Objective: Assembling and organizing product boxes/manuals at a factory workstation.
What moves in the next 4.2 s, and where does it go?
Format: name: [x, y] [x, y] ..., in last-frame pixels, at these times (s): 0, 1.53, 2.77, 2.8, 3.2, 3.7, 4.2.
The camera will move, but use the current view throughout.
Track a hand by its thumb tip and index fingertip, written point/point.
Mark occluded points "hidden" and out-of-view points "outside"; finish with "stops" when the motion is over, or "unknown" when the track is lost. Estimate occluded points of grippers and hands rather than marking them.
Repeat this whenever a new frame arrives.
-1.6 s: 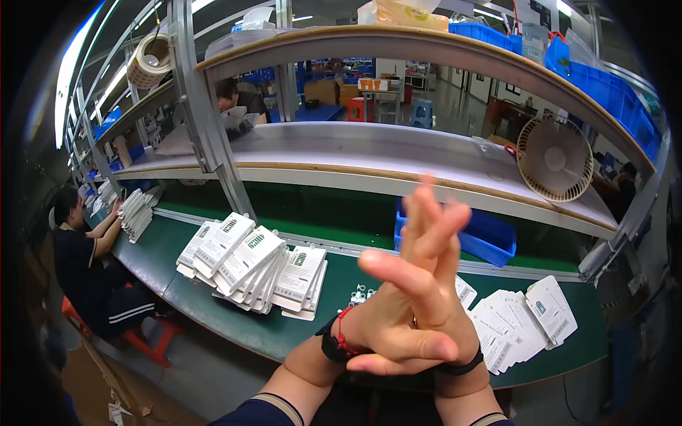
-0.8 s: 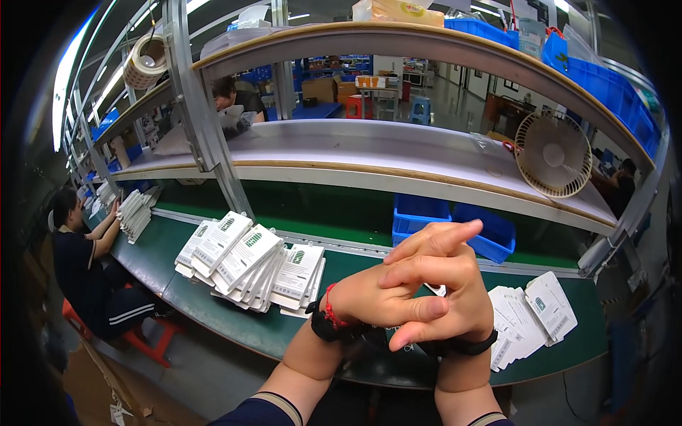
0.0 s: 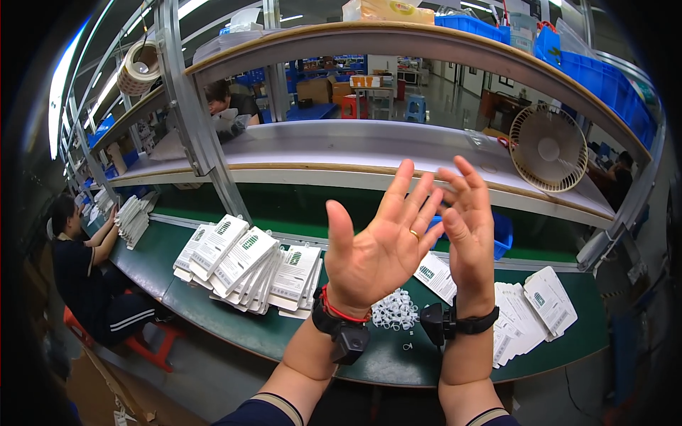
left hand: [324, 207]/[410, 164] [322, 205]/[411, 212] [431, 245]/[430, 201] [431, 247]/[431, 201] [424, 246]/[426, 206] [413, 225]/[421, 199] [393, 215]/[374, 175]
right hand: [439, 216]/[459, 162] [404, 230]/[402, 215] [417, 211]/[433, 181] [418, 211]/[434, 182] [415, 214]/[426, 192] [413, 202]/[416, 190] [458, 194]/[434, 190]

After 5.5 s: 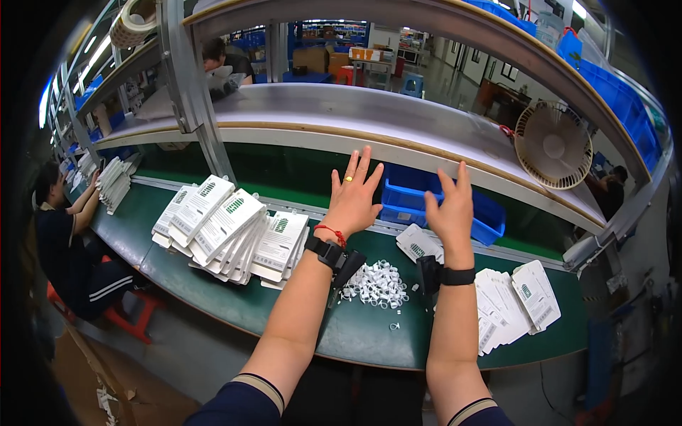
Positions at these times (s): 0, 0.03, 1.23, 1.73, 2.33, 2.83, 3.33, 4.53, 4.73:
flat white battery box with green logo: [420, 245] [420, 245] [414, 197] [418, 189] [421, 180] [422, 180] [421, 178] [411, 192] [410, 190]
left hand: [377, 208]/[382, 167] [377, 208]/[382, 167] [390, 193]/[390, 163] [400, 189]/[404, 173] [391, 176]/[396, 165] [392, 174]/[394, 163] [394, 176]/[395, 162] [395, 181]/[399, 189] [393, 181]/[397, 186]
right hand: [431, 193]/[446, 173] [435, 193]/[447, 176] [439, 203]/[442, 197] [432, 199]/[444, 190] [438, 196]/[448, 190] [439, 194]/[448, 189] [442, 188]/[447, 181] [436, 183]/[431, 197] [430, 187]/[428, 207]

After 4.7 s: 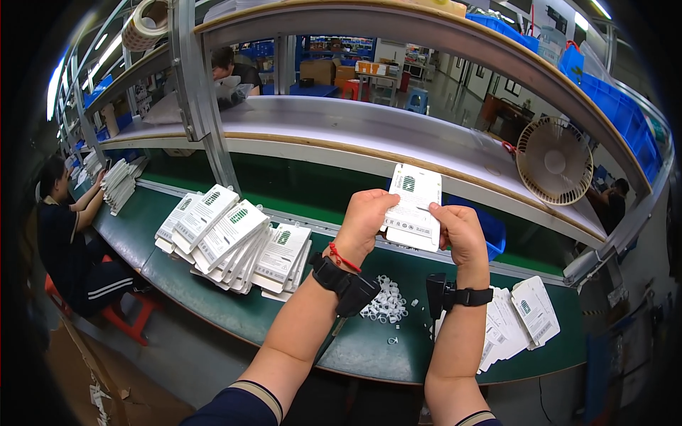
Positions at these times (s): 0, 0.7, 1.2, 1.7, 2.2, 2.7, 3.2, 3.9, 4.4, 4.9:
left hand: [397, 197]/[401, 203] [397, 189]/[408, 206] [396, 189]/[407, 202] [394, 188]/[406, 200] [398, 188]/[411, 201] [395, 183]/[402, 206] [387, 178]/[387, 182] [429, 320]/[409, 311] [420, 333]/[400, 324] [438, 270]/[416, 280]
right hand: [433, 204]/[431, 223] [433, 205]/[427, 212] stops

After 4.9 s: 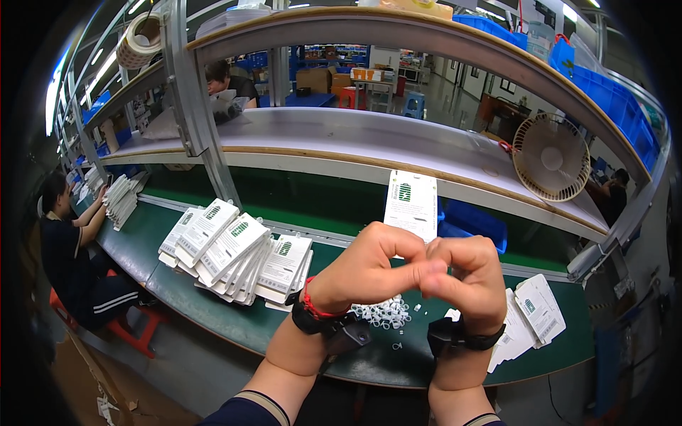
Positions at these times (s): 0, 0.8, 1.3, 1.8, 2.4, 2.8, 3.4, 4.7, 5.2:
flat white battery box with green logo: hidden hidden [448, 334] [448, 334] [465, 335] [463, 343] [467, 228] [459, 211] [456, 215]
left hand: [435, 275]/[414, 285] [426, 240]/[422, 247] [423, 239]/[420, 237] [392, 214]/[386, 198] [409, 223]/[401, 212] [392, 215]/[384, 208] [390, 207]/[377, 191] [391, 210]/[381, 198] [392, 213]/[381, 202]
right hand: [421, 286]/[431, 284] [420, 252]/[423, 267] [445, 223]/[449, 238] [460, 231]/[465, 231] [473, 342]/[489, 321] [465, 357]/[485, 335] [479, 226]/[474, 229] [472, 201]/[463, 203] [464, 197]/[453, 202]

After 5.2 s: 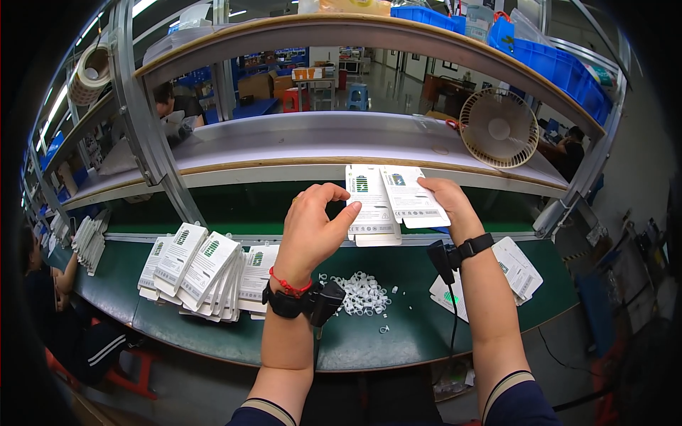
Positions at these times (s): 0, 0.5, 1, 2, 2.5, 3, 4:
left hand: [354, 206]/[342, 198] [352, 206]/[341, 198] [357, 209]/[344, 200] [359, 211]/[348, 203] [357, 209]/[346, 200] [350, 201]/[336, 185] [334, 206]/[335, 202]
right hand: [420, 179]/[410, 185] [420, 177]/[412, 184] [418, 175]/[407, 181] [416, 171]/[411, 176] [427, 173]/[415, 183] [424, 204]/[417, 209] unknown

